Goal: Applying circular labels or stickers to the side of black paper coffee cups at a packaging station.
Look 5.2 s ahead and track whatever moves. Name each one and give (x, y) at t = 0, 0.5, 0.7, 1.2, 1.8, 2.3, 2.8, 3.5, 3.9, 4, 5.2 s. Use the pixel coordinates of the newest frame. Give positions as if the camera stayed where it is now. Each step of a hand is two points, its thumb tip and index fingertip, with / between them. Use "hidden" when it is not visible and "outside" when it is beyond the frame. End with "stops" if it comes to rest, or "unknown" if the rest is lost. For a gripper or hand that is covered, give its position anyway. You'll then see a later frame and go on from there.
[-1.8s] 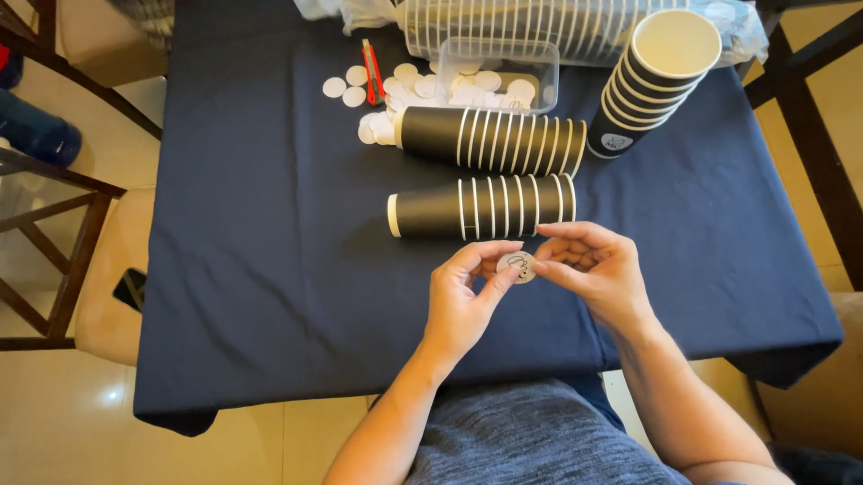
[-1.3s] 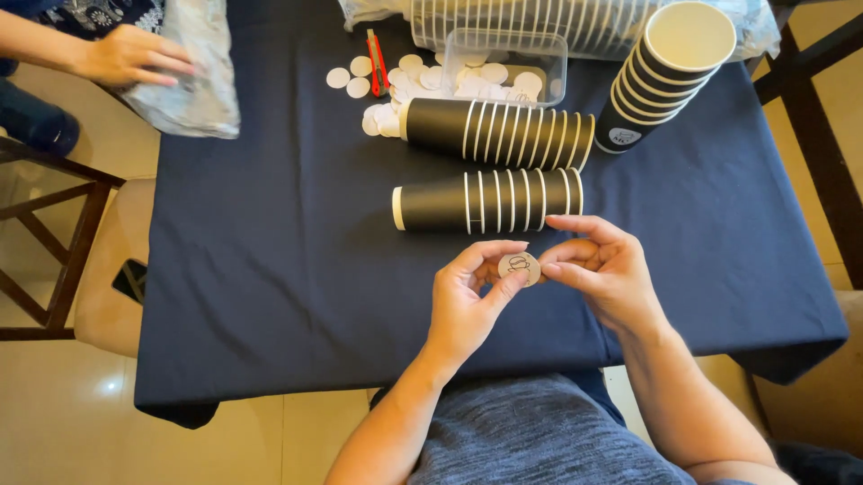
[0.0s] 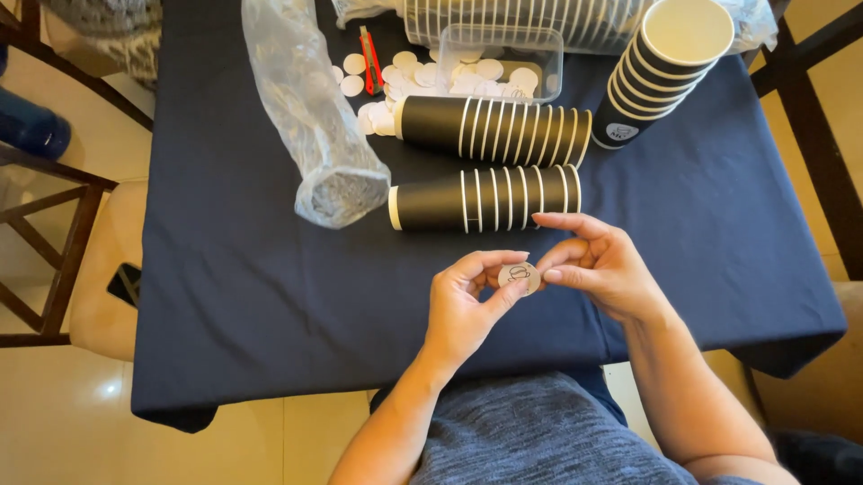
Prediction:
round white logo sticker: (519, 278) (517, 279) (520, 246) (506, 202) (489, 150) (555, 222) (544, 260) (516, 292) (519, 306) (520, 308) (513, 307)
black paper cup: (427, 205) (427, 205) (427, 205) (435, 213) (440, 245) (506, 249) (495, 239) stops
short stack of black paper cups: (503, 198) (503, 198) (503, 198) (521, 193) (492, 188) stops
left hand: (530, 282)/(523, 255) (528, 281)/(524, 249) (488, 263)/(450, 178) (432, 248)/(432, 183) (444, 260)/(444, 221) (518, 293)/(474, 206) (526, 297)/(418, 227) (524, 296)/(518, 269) (527, 309)/(516, 282) stops
right hand: (543, 280)/(537, 216) (532, 285)/(526, 227) (525, 240)/(526, 226) (464, 177)/(465, 173) (503, 145)/(504, 145) (566, 216)/(567, 218) (548, 250)/(555, 246) (532, 299)/(535, 267) (542, 307)/(539, 256) (540, 309)/(535, 256) (537, 320)/(534, 259)

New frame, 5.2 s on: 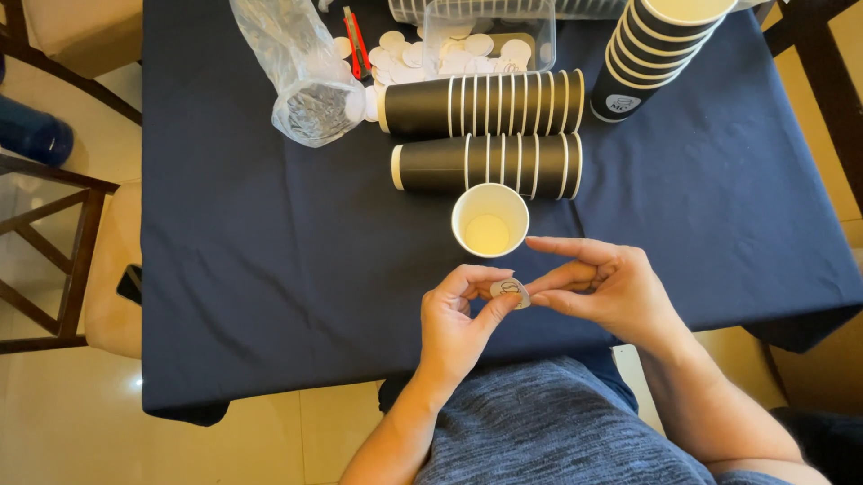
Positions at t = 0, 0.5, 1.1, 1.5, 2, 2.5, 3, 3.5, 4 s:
round white logo sticker: (510, 292) (512, 293) (516, 298) (516, 297) (516, 298) (520, 305) (521, 308) (522, 305) (526, 314)
left hand: (523, 296)/(512, 273) (525, 297)/(514, 274) (527, 301)/(518, 280) (527, 300)/(518, 279) (529, 300)/(520, 280) (533, 307)/(524, 284) (531, 309)/(541, 292) (530, 306)/(538, 287) (535, 316)/(541, 300)

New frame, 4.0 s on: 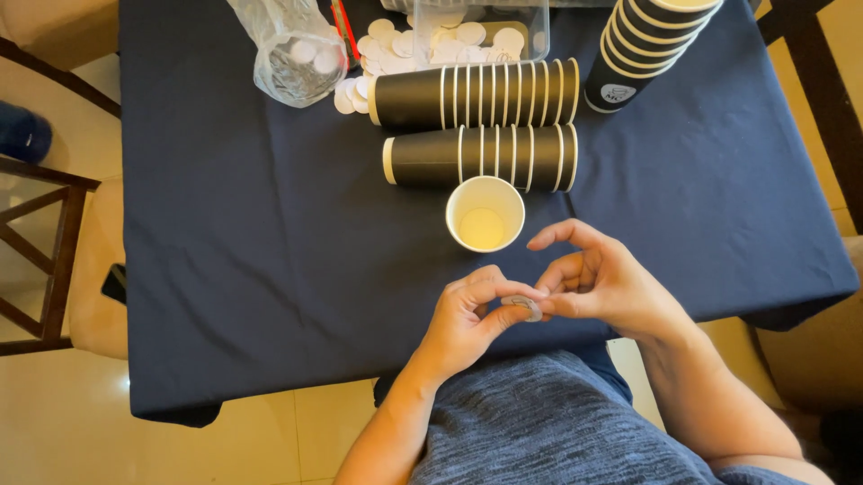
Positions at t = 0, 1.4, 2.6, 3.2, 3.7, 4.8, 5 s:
round white logo sticker: (523, 309) (487, 213) (520, 158) (567, 103) (539, 266) (507, 268) (506, 268)
black paper cup: (484, 216) (484, 216) (483, 240) (503, 256) (499, 252) stops
left hand: (533, 310)/(538, 294) (494, 196)/(496, 184) (456, 249)/(444, 173) (516, 278)/(500, 235) (493, 256)/(467, 207) (487, 265)/(442, 205) (498, 271)/(441, 205)
right hand: (541, 311)/(535, 244) (498, 198)/(506, 197) (523, 252)/(524, 172) (543, 238)/(568, 126) (554, 259)/(558, 263) (519, 260)/(527, 264) (520, 262)/(528, 266)

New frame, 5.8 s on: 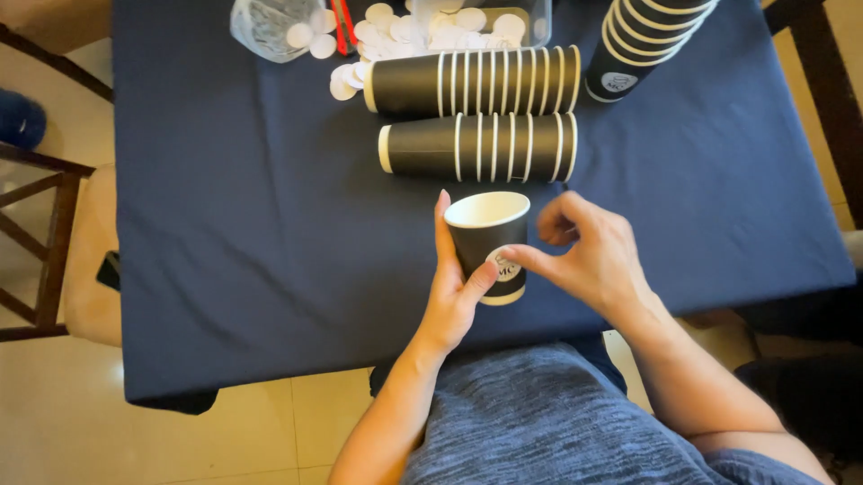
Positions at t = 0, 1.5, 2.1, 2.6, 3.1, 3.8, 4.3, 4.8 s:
round white logo sticker: (503, 264) (517, 273) (516, 279) (529, 267) hidden hidden hidden hidden
black paper cup: (491, 245) (506, 254) (506, 259) (539, 227) (600, 122) outside stops
black paper cup: (419, 148) (419, 148) (419, 148) (419, 148) (419, 148) (423, 153) (377, 219) (478, 224)
left hand: (492, 261)/(440, 196) (482, 254)/(465, 199) (481, 259)/(461, 202) (488, 261)/(461, 190) (410, 215)/(412, 184) (421, 197)/(426, 121) (415, 257)/(368, 194) (484, 266)/(468, 190)
right hand: (506, 251)/(545, 234) (503, 295)/(514, 216) (522, 286)/(510, 198) (537, 265)/(548, 173) unknown

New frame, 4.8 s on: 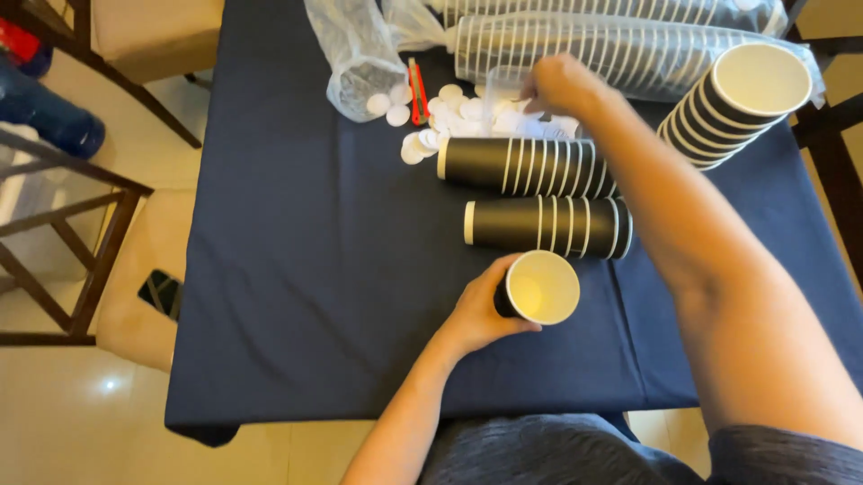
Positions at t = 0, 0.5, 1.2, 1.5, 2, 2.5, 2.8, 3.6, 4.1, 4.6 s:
round white logo sticker: hidden hidden (557, 249) (569, 313) (583, 315) (580, 329) (583, 337) (580, 346) stops
left hand: (537, 328)/(526, 255) (515, 330)/(493, 246) (506, 278)/(514, 253) (556, 307)/(548, 272) (570, 307)/(581, 285) (598, 331)/(589, 306) (600, 342)/(592, 316) (600, 349)/(593, 324) stops
right hand: (527, 107)/(527, 102) (533, 126)/(537, 112) (579, 251)/(572, 257) (592, 311)/(582, 314) (594, 312)/(602, 268) (603, 329)/(607, 267) (606, 347)/(605, 266) (601, 354)/(592, 274) (599, 357)/(592, 281) (602, 359)/(596, 284)

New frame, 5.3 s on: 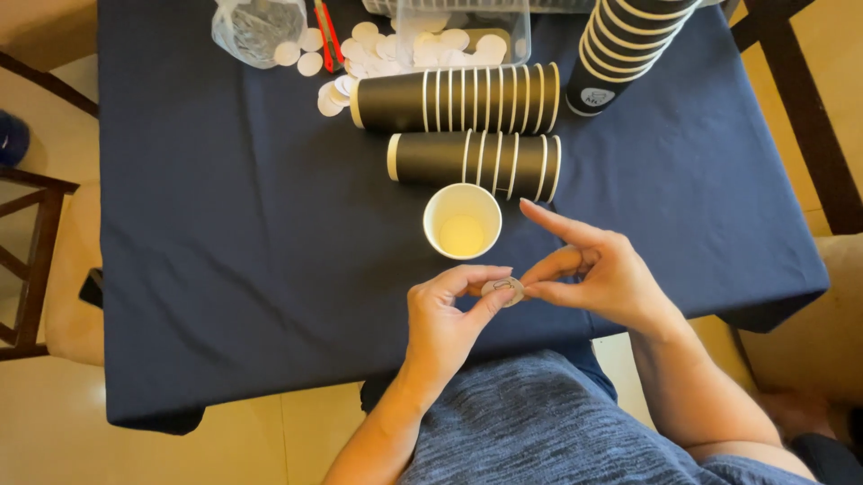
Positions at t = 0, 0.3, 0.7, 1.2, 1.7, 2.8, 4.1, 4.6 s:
right hand: (531, 295)/(520, 205) (530, 295)/(519, 207) (529, 295)/(517, 205) (529, 296)/(510, 217) (528, 305)/(511, 222) (521, 283)/(521, 271) (537, 280)/(534, 278) (534, 292)/(524, 297)

